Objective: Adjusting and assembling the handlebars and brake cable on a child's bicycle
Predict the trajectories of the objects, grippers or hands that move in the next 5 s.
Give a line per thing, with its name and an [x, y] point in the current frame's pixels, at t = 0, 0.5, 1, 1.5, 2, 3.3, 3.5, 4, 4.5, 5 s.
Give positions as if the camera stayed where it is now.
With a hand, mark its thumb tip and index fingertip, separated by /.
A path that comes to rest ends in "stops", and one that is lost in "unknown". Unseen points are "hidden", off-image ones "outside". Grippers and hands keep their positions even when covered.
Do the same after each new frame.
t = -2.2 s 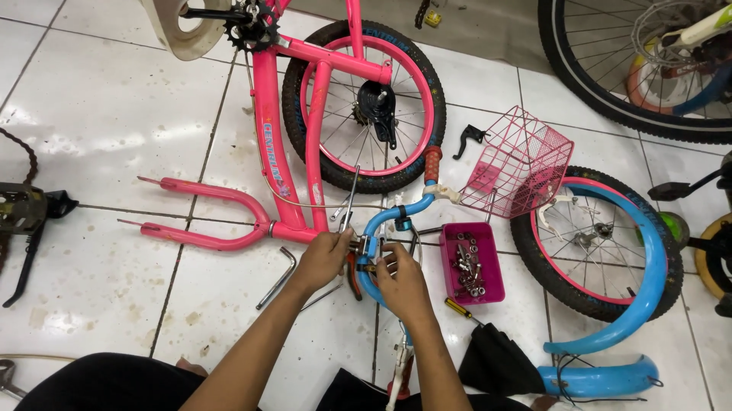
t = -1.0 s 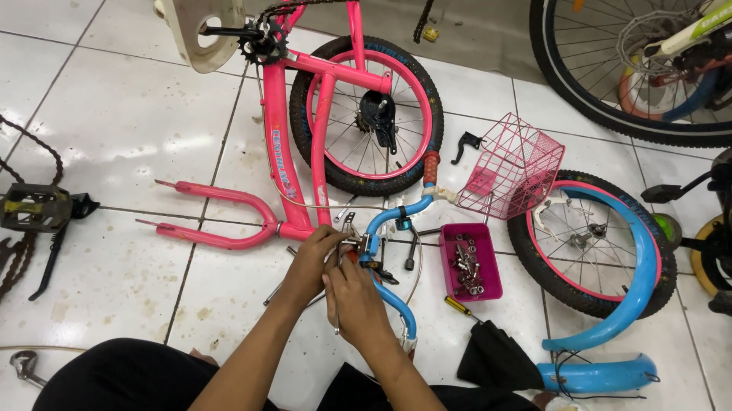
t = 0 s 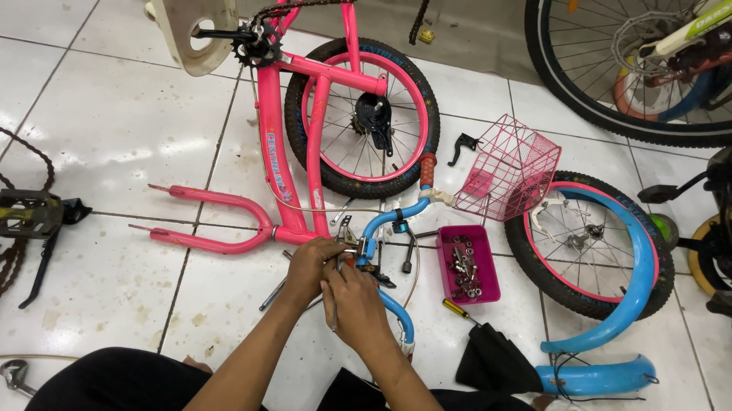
silver wrench: [335, 297] [336, 305] [329, 292] [340, 271] [355, 222] [327, 295] [328, 294] [335, 288] [335, 287] [332, 293]
left hand: [341, 265]/[350, 249] [334, 256]/[348, 243] [342, 255]/[353, 244] [337, 258]/[344, 257] [349, 249]/[345, 264] [343, 253]/[344, 250] [340, 261]/[345, 252] [338, 264]/[338, 257] [345, 259]/[344, 262] [344, 248]/[349, 250]
right hand: [327, 285]/[325, 274] [319, 318]/[334, 288] [323, 291]/[328, 275] [340, 285]/[340, 251] [346, 248]/[359, 229] [321, 282]/[319, 268] [323, 283]/[319, 269] [330, 283]/[325, 273] [331, 283]/[328, 275] [368, 265]/[369, 247]

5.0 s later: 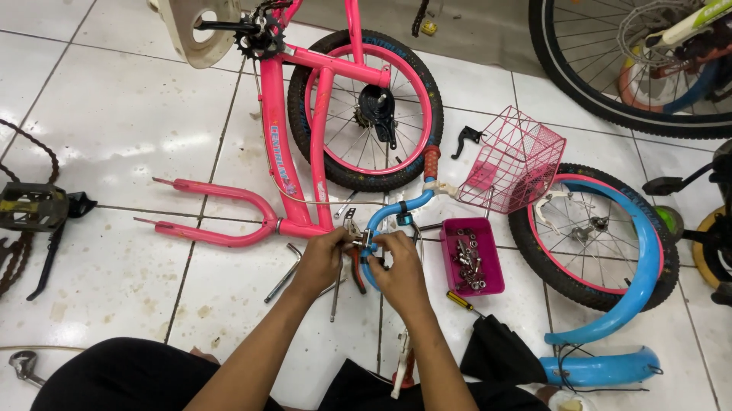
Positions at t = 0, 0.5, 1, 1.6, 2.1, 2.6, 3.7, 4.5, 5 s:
silver wrench: [336, 288] [342, 265] [354, 196] [351, 210] [326, 292] [334, 290] [339, 292] [348, 201] [360, 235]
right hand: [372, 260]/[373, 242] [363, 255]/[364, 242] [365, 254]/[370, 233] [354, 255]/[370, 224] [334, 285]/[325, 265] [335, 281]/[331, 267] [364, 256]/[375, 232] [364, 256]/[377, 231] [349, 253]/[371, 213]

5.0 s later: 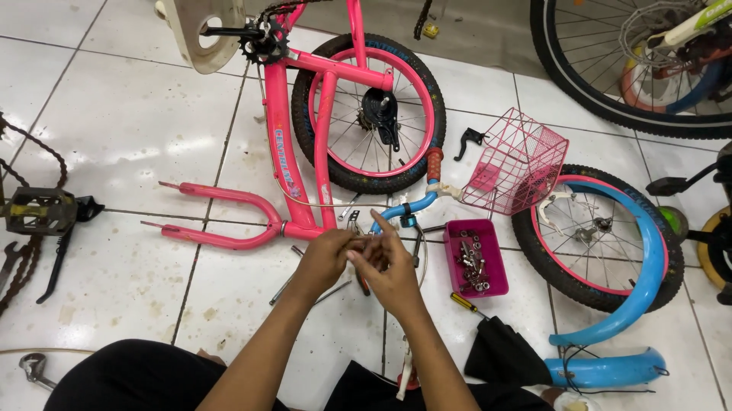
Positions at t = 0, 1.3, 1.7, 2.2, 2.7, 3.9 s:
silver wrench: [361, 237] [390, 252] [389, 272] [415, 271] [406, 279] [396, 273]
left hand: [355, 243]/[355, 247] [360, 281]/[368, 271] [356, 310]/[355, 302] [360, 289]/[369, 280] [371, 295]/[374, 286] [370, 298]/[377, 285]
right hand: [350, 255]/[372, 216] [366, 271]/[370, 269] [366, 301]/[365, 295] [385, 291]/[385, 283] [373, 296]/[381, 286] [371, 293]/[372, 290]

